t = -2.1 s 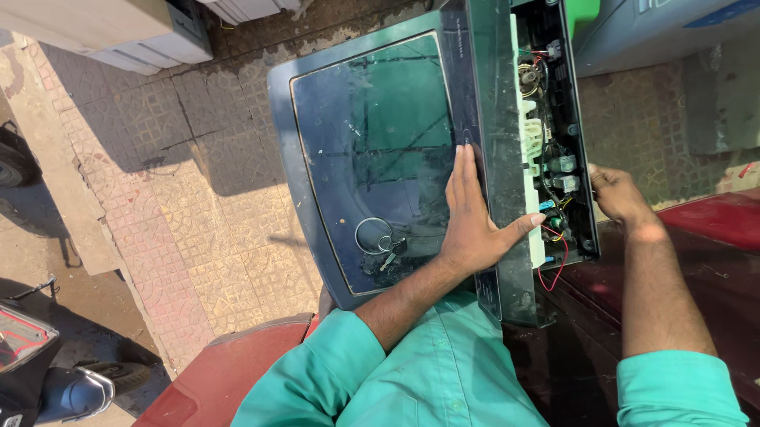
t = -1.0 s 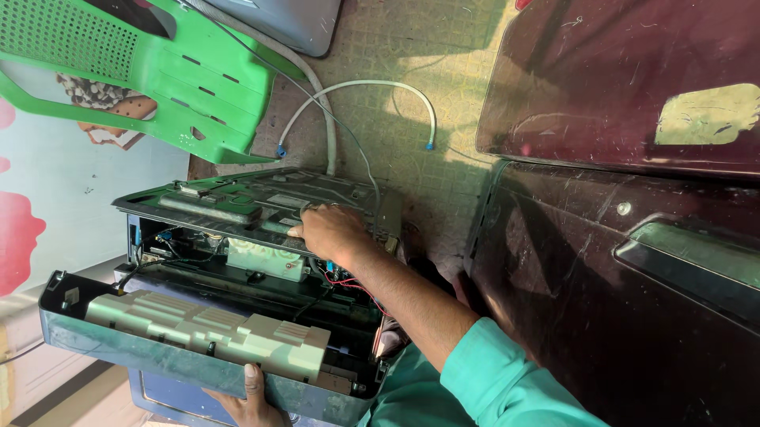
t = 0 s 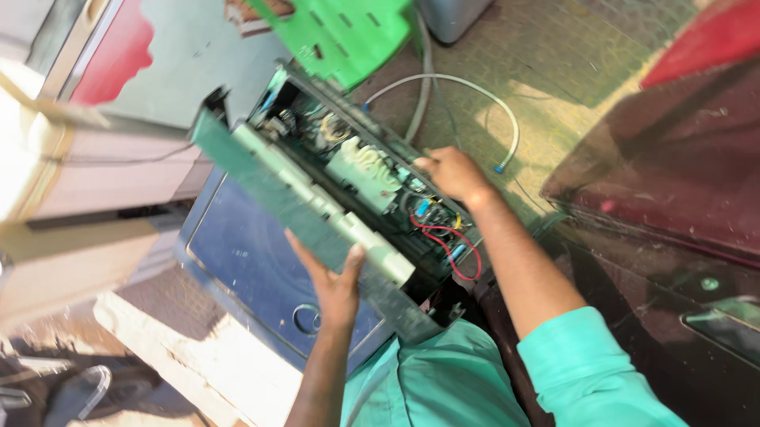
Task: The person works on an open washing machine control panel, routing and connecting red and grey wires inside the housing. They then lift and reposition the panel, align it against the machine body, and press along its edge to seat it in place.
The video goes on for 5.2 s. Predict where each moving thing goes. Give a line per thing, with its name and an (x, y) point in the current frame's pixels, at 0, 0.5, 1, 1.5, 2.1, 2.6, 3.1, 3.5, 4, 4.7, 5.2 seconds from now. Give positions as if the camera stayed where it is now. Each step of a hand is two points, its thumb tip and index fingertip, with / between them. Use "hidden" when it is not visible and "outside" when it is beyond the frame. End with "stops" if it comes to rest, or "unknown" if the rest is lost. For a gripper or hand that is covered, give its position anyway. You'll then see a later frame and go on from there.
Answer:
dark washing machine control panel: (318, 223) (261, 243) (251, 247) (263, 243) (271, 238) (261, 242) (258, 240) (258, 239) (262, 239) (280, 228) (277, 233)
left hand: (359, 250)/(291, 233) (329, 269)/(253, 252) (318, 280)/(249, 256) (326, 273)/(257, 254) (336, 266)/(260, 250) (331, 275)/(253, 256) (325, 286)/(254, 258) (324, 284)/(254, 257) (321, 286)/(255, 258) (318, 293)/(275, 247) (330, 285)/(272, 253)
right hand: (412, 159)/(426, 154) (387, 172)/(397, 176) (373, 183)/(383, 185) (376, 178)/(384, 180) (388, 174)/(394, 172) (377, 179)/(387, 180) (377, 182)/(389, 183) (382, 179)/(394, 183) (376, 174)/(385, 183) (412, 166)/(416, 161) (402, 170)/(408, 165)

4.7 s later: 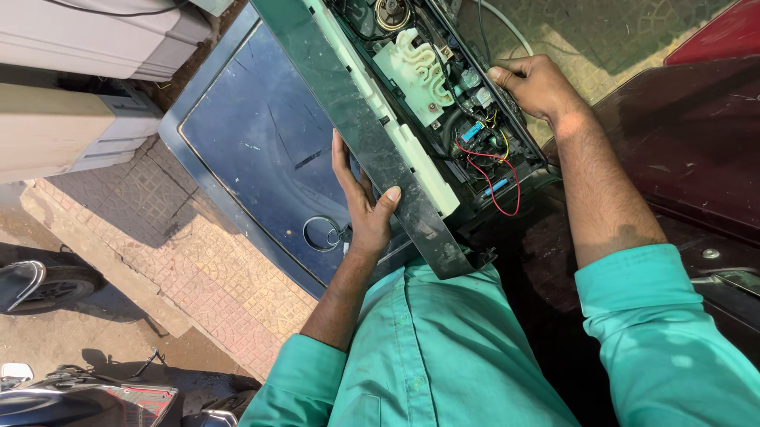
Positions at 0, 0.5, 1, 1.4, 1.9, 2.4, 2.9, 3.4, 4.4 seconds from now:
dark washing machine control panel: (356, 104) (348, 111) (317, 123) (316, 121) (320, 119) (322, 120) stops
left hand: (398, 191)/(334, 132) (406, 187)/(331, 138) (389, 192)/(310, 151) (389, 191)/(310, 147) (393, 191)/(316, 146) (395, 191)/(317, 147) (397, 191)/(318, 147) stops
right hand: (492, 73)/(492, 70) (485, 74)/(485, 72) (463, 76)/(461, 84) (462, 77)/(460, 89) (466, 77)/(463, 87) stops

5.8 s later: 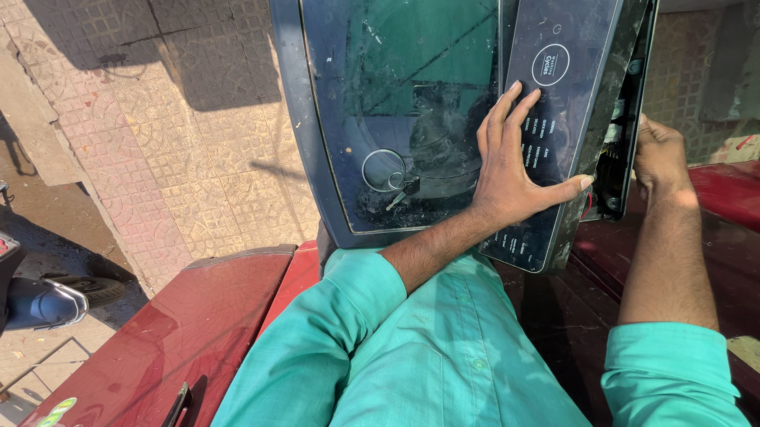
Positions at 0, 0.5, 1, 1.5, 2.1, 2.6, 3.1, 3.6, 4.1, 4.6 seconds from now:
dark washing machine control panel: (568, 69) (568, 70) (568, 70) (583, 73) (615, 80) (620, 83) (607, 81) (596, 79) (599, 80) (605, 80)
left hand: (588, 185)/(534, 95) (588, 186)/(534, 95) (589, 186)/(534, 94) (597, 185)/(546, 95) (609, 185)/(570, 100) (610, 185)/(571, 101) (606, 185)/(564, 101) stops
right hand: (639, 112)/(618, 118) (640, 110)/(617, 119) (639, 110)/(617, 117) (645, 108)/(627, 109) (656, 117)/(656, 105) (656, 121)/(651, 112) (659, 116)/(659, 105) (654, 115)/(648, 106) (656, 117)/(648, 109) (661, 118)/(652, 110)

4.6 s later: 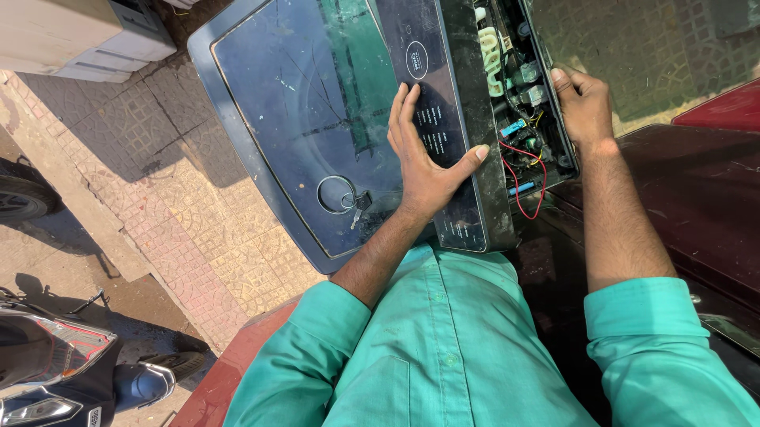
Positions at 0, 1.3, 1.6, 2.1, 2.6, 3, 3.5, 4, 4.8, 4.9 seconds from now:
right hand: (552, 67)/(551, 62) (552, 69)/(545, 75) (551, 68)/(544, 79) (553, 69)/(543, 74) (550, 68)/(542, 73) (550, 68)/(541, 74) (548, 67)/(538, 73) (550, 68)/(540, 74) (548, 68)/(553, 59) (551, 72)/(567, 49)

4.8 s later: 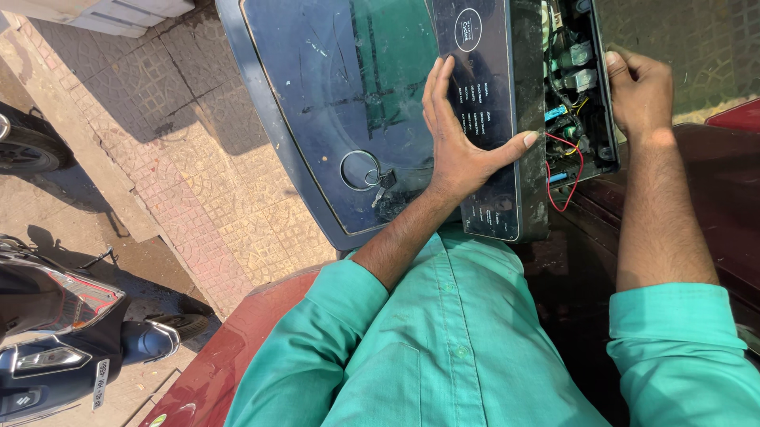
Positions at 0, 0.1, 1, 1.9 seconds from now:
dark washing machine control panel: (488, 32) (490, 30) (440, 98) (444, 72)
left hand: (534, 139)/(449, 62) (534, 137)/(450, 60) (267, 167)/(269, 147) (229, 217)/(230, 195)
right hand: (609, 50)/(613, 39) (615, 53)/(637, 28) (475, 153)/(500, 114) (474, 155)/(501, 120)

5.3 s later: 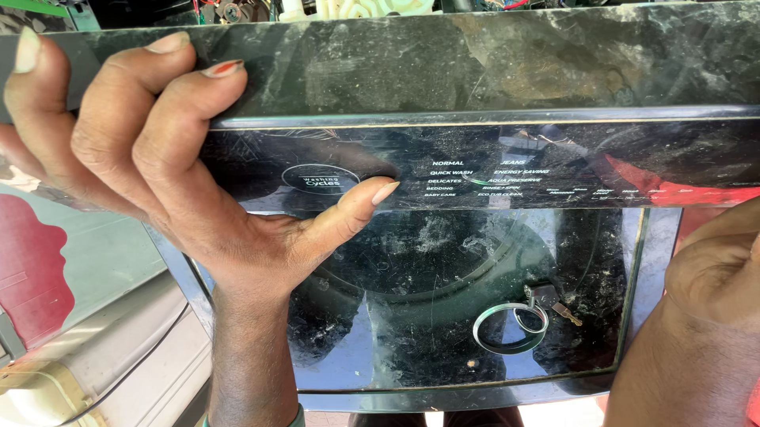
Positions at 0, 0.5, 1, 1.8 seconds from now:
dark washing machine control panel: (338, 133) (341, 131) (347, 131) (383, 135)
left hand: (368, 174)/(221, 87) (372, 178)/(218, 80) (364, 177)/(235, 99) (360, 193)/(227, 111)

